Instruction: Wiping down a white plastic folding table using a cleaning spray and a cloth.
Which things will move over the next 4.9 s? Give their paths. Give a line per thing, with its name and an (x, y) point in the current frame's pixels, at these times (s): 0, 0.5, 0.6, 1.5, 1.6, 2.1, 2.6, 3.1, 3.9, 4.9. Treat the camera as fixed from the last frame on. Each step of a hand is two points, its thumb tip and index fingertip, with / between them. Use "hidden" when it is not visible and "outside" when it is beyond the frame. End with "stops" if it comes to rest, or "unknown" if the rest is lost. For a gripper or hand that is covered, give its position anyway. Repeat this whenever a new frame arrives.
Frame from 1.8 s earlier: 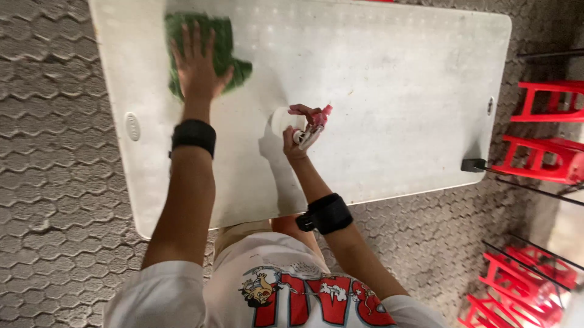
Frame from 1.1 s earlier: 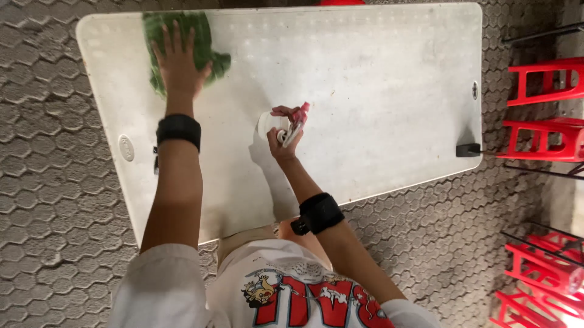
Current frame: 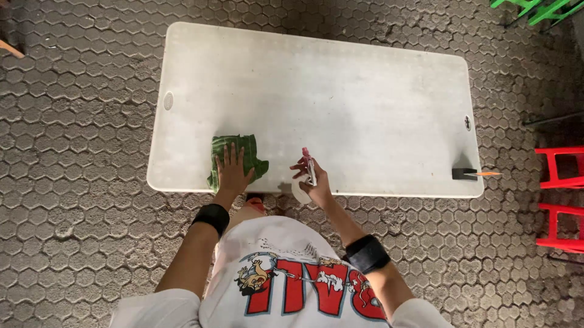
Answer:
green cloth: (235, 161) (235, 166) (234, 167) (238, 158) (238, 154) (242, 110) (248, 79) (254, 93) (254, 166) (243, 163)
white spray bottle with pink nozzle: (307, 178) (307, 205) (312, 207) (328, 191) (327, 189) (314, 165) (307, 154) (311, 148) (323, 152) (321, 166)
left hand: (253, 168)/(242, 146) (253, 174)/(238, 152) (253, 174)/(238, 152) (262, 180)/(241, 141) (264, 173)/(239, 134) (267, 131)/(240, 92) (267, 100)/(257, 60) (265, 122)/(265, 84) (274, 190)/(268, 157) (265, 163)/(242, 147)
right hand: (296, 180)/(298, 158) (304, 206)/(299, 188) (306, 205)/(304, 192) (324, 188)/(322, 186) (323, 184)/(322, 182) (311, 165)/(311, 163) (302, 156)/(303, 152) (305, 151)/(306, 148) (318, 151)/(320, 140) (316, 165)/(317, 156)

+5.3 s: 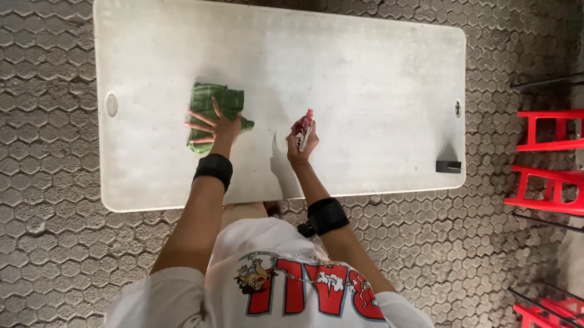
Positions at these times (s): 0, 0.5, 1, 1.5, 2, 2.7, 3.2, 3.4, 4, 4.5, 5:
green cloth: (216, 116) (216, 56) (216, 48) (243, 97) (246, 145) (245, 152) (244, 135) (244, 120) (246, 53) (248, 50) (246, 82)
white spray bottle with pink nozzle: (300, 135) (296, 114) (296, 110) (299, 117) (307, 122) (314, 134) (317, 143) (317, 135) (315, 102) (316, 94) (322, 101)
left hand: (242, 113)/(210, 96) (242, 54)/(210, 36) (244, 43)/(225, 30) (259, 117)/(254, 89) (265, 164)/(259, 137) (264, 150)/(222, 142) (265, 133)/(222, 123) (266, 118)/(222, 106) (267, 56)/(226, 36) (256, 50)/(240, 27) (247, 99)/(249, 69)
right hand: (297, 131)/(297, 123) (294, 110)/(299, 101) (296, 102)/(301, 97) (296, 114)/(298, 105) (300, 121)/(304, 111) (309, 131)/(312, 121) (314, 138)/(314, 131) (314, 128)/(314, 124) (316, 95)/(320, 87) (317, 91)/(322, 80) (319, 97)/(325, 85)

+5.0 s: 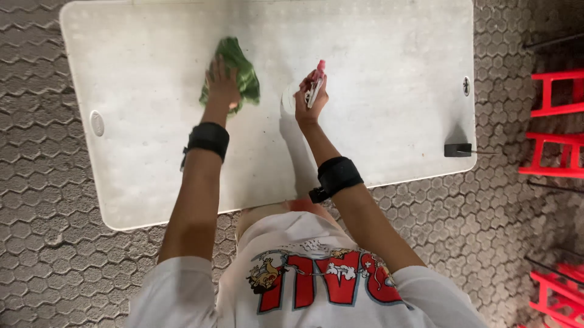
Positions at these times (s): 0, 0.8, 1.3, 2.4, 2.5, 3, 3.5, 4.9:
green cloth: (231, 77) (251, 136) (256, 131) (261, 139) (261, 139) (256, 104) (242, 56) (260, 109)
white spray bottle with pink nozzle: (308, 91) (328, 125) (342, 165) (348, 161) (346, 160) (335, 138) (336, 135) (331, 118)
left hand: (234, 94)/(232, 62) (264, 148)/(253, 125) (275, 142)/(252, 120) (281, 137)/(243, 119) (281, 133)/(243, 115) (276, 99)/(234, 83) (266, 58)/(227, 27) (259, 129)/(288, 103)
right hand: (303, 87)/(308, 74) (321, 124)/(323, 114) (334, 161)/(336, 149) (343, 156)/(338, 147) (340, 150)/(338, 148) (329, 132)/(331, 133) (329, 130)/(329, 126) (325, 121)/(325, 115)

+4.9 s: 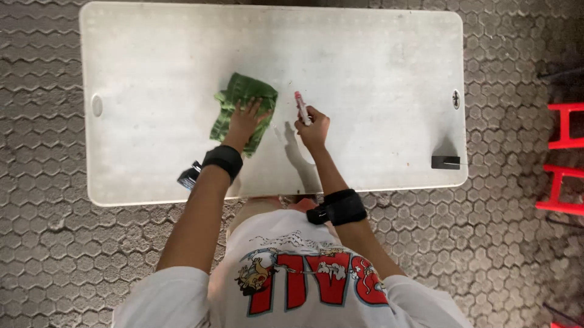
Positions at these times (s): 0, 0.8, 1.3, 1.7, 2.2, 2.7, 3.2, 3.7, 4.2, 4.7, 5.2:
green cloth: (245, 113) (250, 150) (250, 160) (247, 158) (242, 117) (240, 64) (243, 61) (254, 127) (263, 165) (260, 160) (265, 167)
white spray bottle with pink nozzle: (304, 118) (318, 124) (317, 136) (310, 140) (302, 133) (296, 118) (296, 113) (305, 123) (320, 140) (325, 147) (330, 159)
left hand: (244, 132)/(271, 108) (273, 173)/(274, 147) (277, 179)/(268, 143) (272, 159)/(264, 132) (267, 114)/(253, 88) (267, 52)/(247, 30) (269, 57)/(259, 34) (278, 132)/(279, 108) (285, 171)/(285, 149) (289, 171)/(279, 148) (286, 187)/(280, 141)
right hand: (297, 121)/(297, 116) (307, 128)/(308, 119) (307, 138)/(308, 128) (304, 141)/(305, 135) (297, 124)/(296, 123) (291, 111)/(296, 109) (289, 111)/(294, 103) (300, 122)/(301, 116) (311, 140)/(313, 133) (318, 146)/(321, 135) (327, 150)/(328, 142)

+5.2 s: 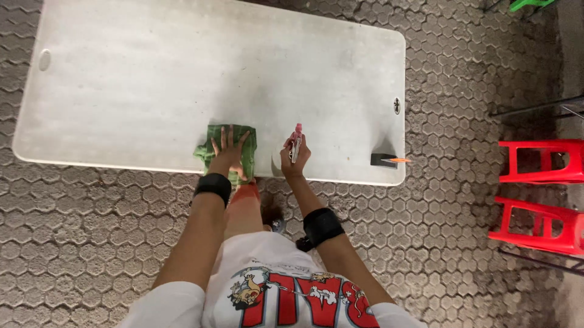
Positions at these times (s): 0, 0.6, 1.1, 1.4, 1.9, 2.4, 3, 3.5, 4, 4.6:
green cloth: (228, 153) (227, 118) (236, 66) (236, 53) (234, 60) (239, 128) (238, 150) (239, 156) (244, 149) (239, 77)
white spray bottle with pink nozzle: (293, 149) (279, 123) (276, 98) (269, 93) (280, 96) (293, 116) (311, 134) (311, 133) (297, 126) (288, 149)
left hand: (248, 177)/(248, 130) (246, 140)/(247, 92) (254, 91)/(254, 41) (255, 71)/(252, 26) (249, 87)/(255, 38) (252, 155)/(262, 108) (264, 159)/(250, 132) (266, 164)/(248, 138) (274, 161)/(243, 121) (271, 84)/(238, 48)
right hand: (290, 139)/(292, 132) (279, 116)/(278, 113) (270, 93)/(274, 83) (272, 82)/(276, 78) (276, 90)/(276, 86) (290, 114)/(290, 107) (303, 129)/(306, 124) (304, 138)/(305, 128) (292, 123)/(299, 119) (280, 133)/(282, 136)

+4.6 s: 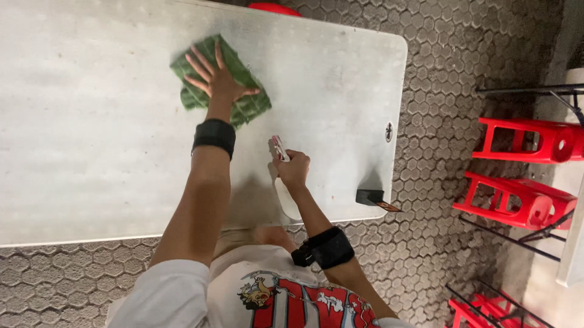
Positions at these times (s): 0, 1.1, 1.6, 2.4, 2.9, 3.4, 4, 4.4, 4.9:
green cloth: (219, 82) (248, 124) (261, 163) (256, 166) (256, 172) (252, 147) (251, 58) (253, 48) (279, 140)
white spray bottle with pink nozzle: (286, 177) (306, 178) (322, 178) (342, 226) (338, 206) (331, 171) (323, 159) (324, 152) (337, 171)
left hand: (259, 90)/(214, 43) (256, 158)/(277, 109) (281, 191)/(286, 151) (284, 183)/(278, 150) (281, 190)/(268, 144) (279, 164)/(261, 113) (279, 81)/(265, 22) (272, 76)/(274, 16) (286, 171)/(305, 123)
right hand: (276, 159)/(278, 160) (304, 161)/(304, 161) (317, 176)/(318, 163) (335, 217)/(333, 211) (331, 201)/(329, 194) (329, 164)/(327, 155) (321, 154)/(320, 142) (318, 156)/(322, 138) (332, 173)/(333, 157)

